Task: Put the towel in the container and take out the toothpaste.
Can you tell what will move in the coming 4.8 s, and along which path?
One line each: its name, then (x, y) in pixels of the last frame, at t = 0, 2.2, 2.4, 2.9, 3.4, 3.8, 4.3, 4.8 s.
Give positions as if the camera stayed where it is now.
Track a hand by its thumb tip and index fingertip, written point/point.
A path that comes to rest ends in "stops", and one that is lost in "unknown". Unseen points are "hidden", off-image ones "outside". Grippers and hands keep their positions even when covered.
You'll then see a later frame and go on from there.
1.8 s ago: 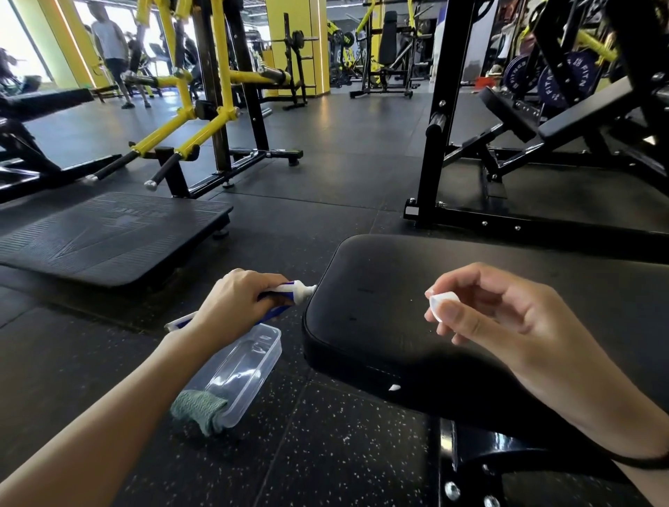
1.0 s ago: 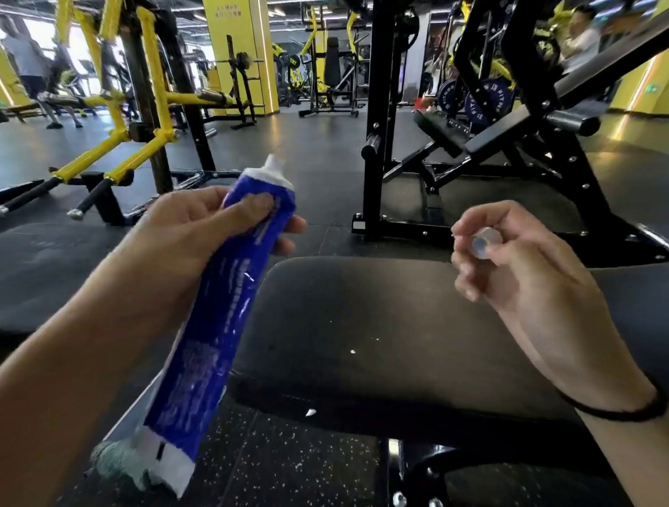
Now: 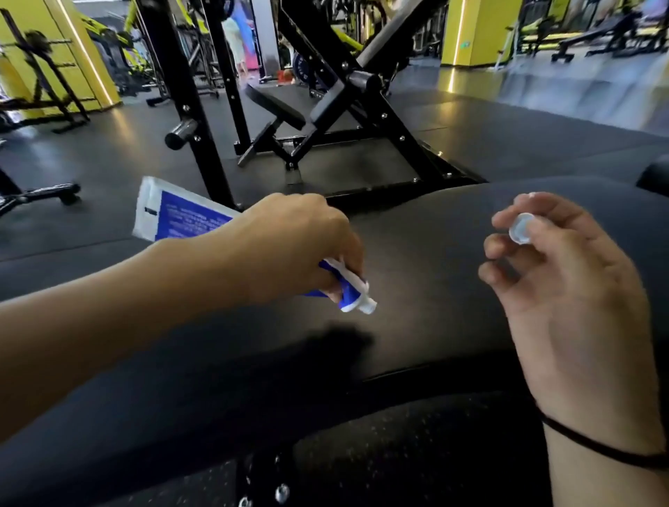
blue toothpaste tube: (214, 222) (198, 400) (189, 437) outside outside outside outside outside
white toothpaste cap: (524, 228) (386, 249) (311, 266) (286, 344) (322, 343) (408, 340) (404, 355) (404, 361)
left hand: (354, 287)/(376, 276) (287, 333)/(285, 265) (273, 352)/(291, 299) (249, 427)/(289, 364) (295, 458)/(309, 418) (355, 486)/(372, 506) (360, 474)/(380, 487) (353, 473)/(378, 494)
right hand: (517, 225)/(520, 211) (375, 267)/(374, 216) (301, 296)/(293, 245) (269, 375)/(260, 328) (307, 369)/(311, 337) (391, 349)/(395, 321) (392, 364)/(396, 333) (392, 371)/(395, 338)

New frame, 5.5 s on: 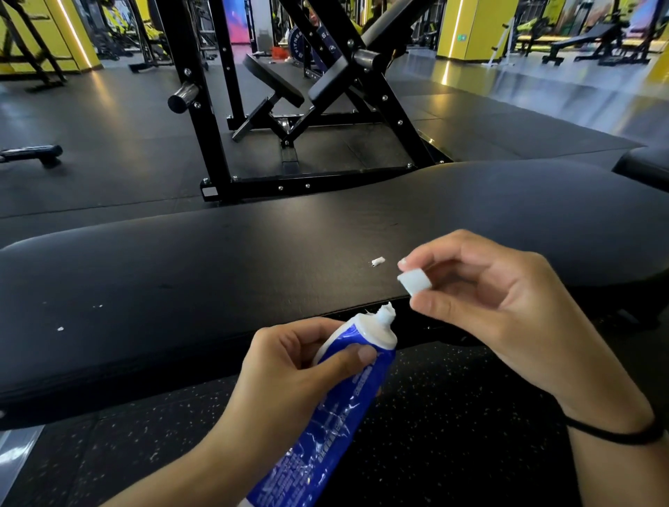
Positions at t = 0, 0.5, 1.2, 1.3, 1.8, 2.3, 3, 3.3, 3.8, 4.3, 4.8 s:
blue toothpaste tube: (326, 418) (324, 429) (316, 410) (308, 412) (318, 396) (297, 393) (297, 384) (330, 337) (4, 364) outside outside
white toothpaste cap: (414, 281) (397, 325) (386, 308) (383, 303) (388, 291) (378, 285) (301, 238) (264, 216) (197, 175) outside outside
left hand: (373, 362)/(375, 333) (381, 377)/(392, 343) (374, 351)/(380, 328) (364, 342)/(371, 319) (364, 330)/(369, 308) (350, 319)/(357, 297) (345, 305)/(352, 285) (338, 294)/(340, 283) (73, 247)/(93, 178) outside outside
right hand: (412, 305)/(402, 275) (377, 347)/(391, 334) (380, 302)/(370, 298) (381, 303)/(368, 298) (378, 281)/(379, 300) (359, 265)/(373, 294) (351, 248)/(379, 302) (347, 248)/(371, 307) (48, 88)/(172, 204) outside outside

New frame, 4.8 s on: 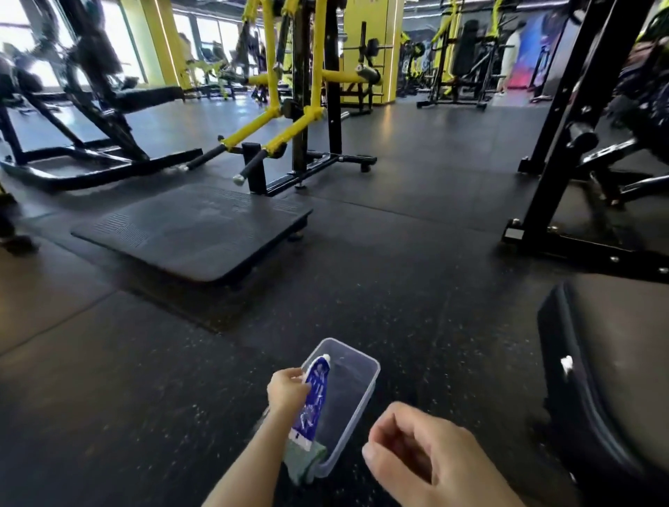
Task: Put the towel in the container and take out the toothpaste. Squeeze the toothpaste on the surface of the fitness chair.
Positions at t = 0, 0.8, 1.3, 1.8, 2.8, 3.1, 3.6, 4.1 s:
blue toothpaste tube: (311, 402) (331, 412) stops
white toothpaste cap: (326, 359) (346, 364) stops
green towel: (303, 460) (303, 460) (277, 424) (284, 364) (577, 383) outside outside hidden
left hand: (309, 392)/(307, 374) (270, 411)/(249, 397) (285, 399)/(274, 410) (282, 366)/(287, 336) (577, 308)/(527, 291) (548, 372)/(551, 346) (582, 402)/(572, 348) unknown
right hand: (354, 430)/(376, 448) (326, 389)/(327, 399) (328, 409)/(326, 411) (310, 365)/(306, 367) (599, 295)/(513, 288) outside outside unknown

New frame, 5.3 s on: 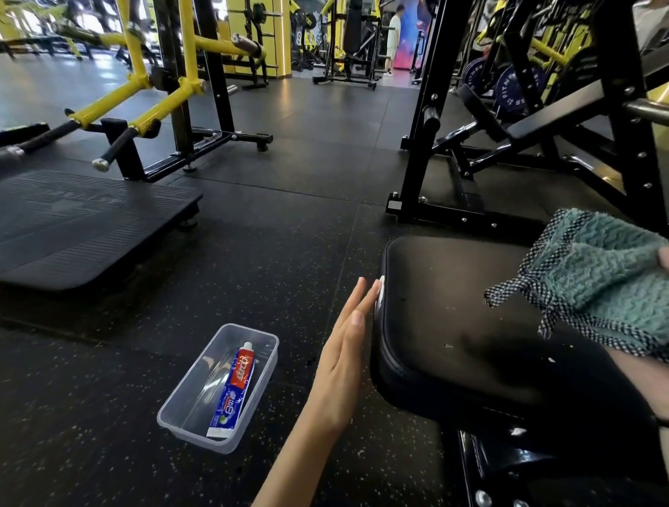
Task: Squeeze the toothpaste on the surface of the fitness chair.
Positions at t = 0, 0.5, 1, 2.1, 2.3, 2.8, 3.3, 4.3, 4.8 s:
green towel: hidden hidden (617, 281) (652, 301) (656, 301) (667, 316) outside outside outside

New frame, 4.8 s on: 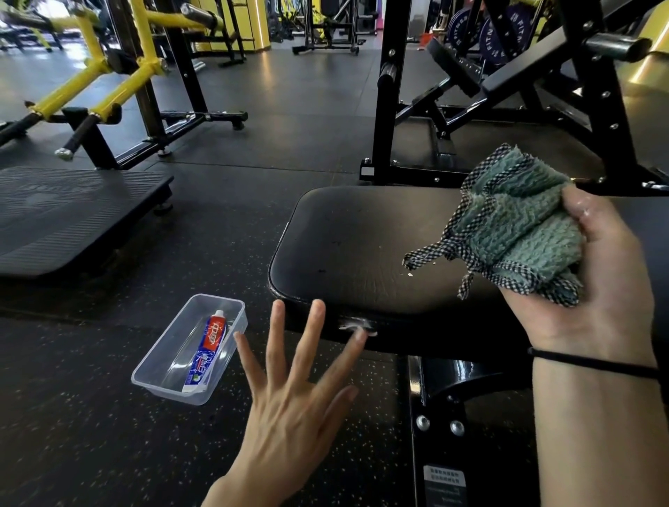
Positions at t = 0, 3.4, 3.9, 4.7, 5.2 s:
green towel: (514, 225) outside outside outside outside
left hand: (349, 375)/(354, 319) outside unknown
right hand: (555, 184)/(541, 163) outside unknown

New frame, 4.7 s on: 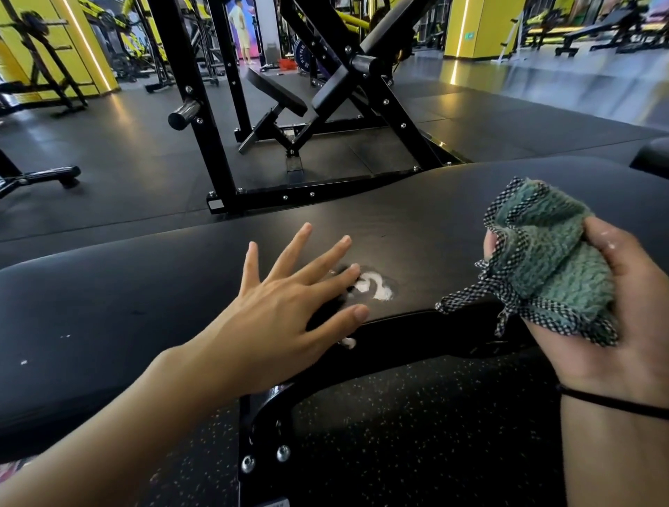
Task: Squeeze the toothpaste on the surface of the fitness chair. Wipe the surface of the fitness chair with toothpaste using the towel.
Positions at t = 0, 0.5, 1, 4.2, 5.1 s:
green towel: (547, 261) (526, 266) (522, 273) (71, 164) outside
left hand: (366, 308)/(370, 257) (339, 312)/(347, 260) (339, 399)/(342, 315) outside/(35, 162) outside
right hand: (577, 212)/(532, 187) (549, 219)/(511, 195) (545, 227)/(512, 195) (95, 61)/(67, 83) outside

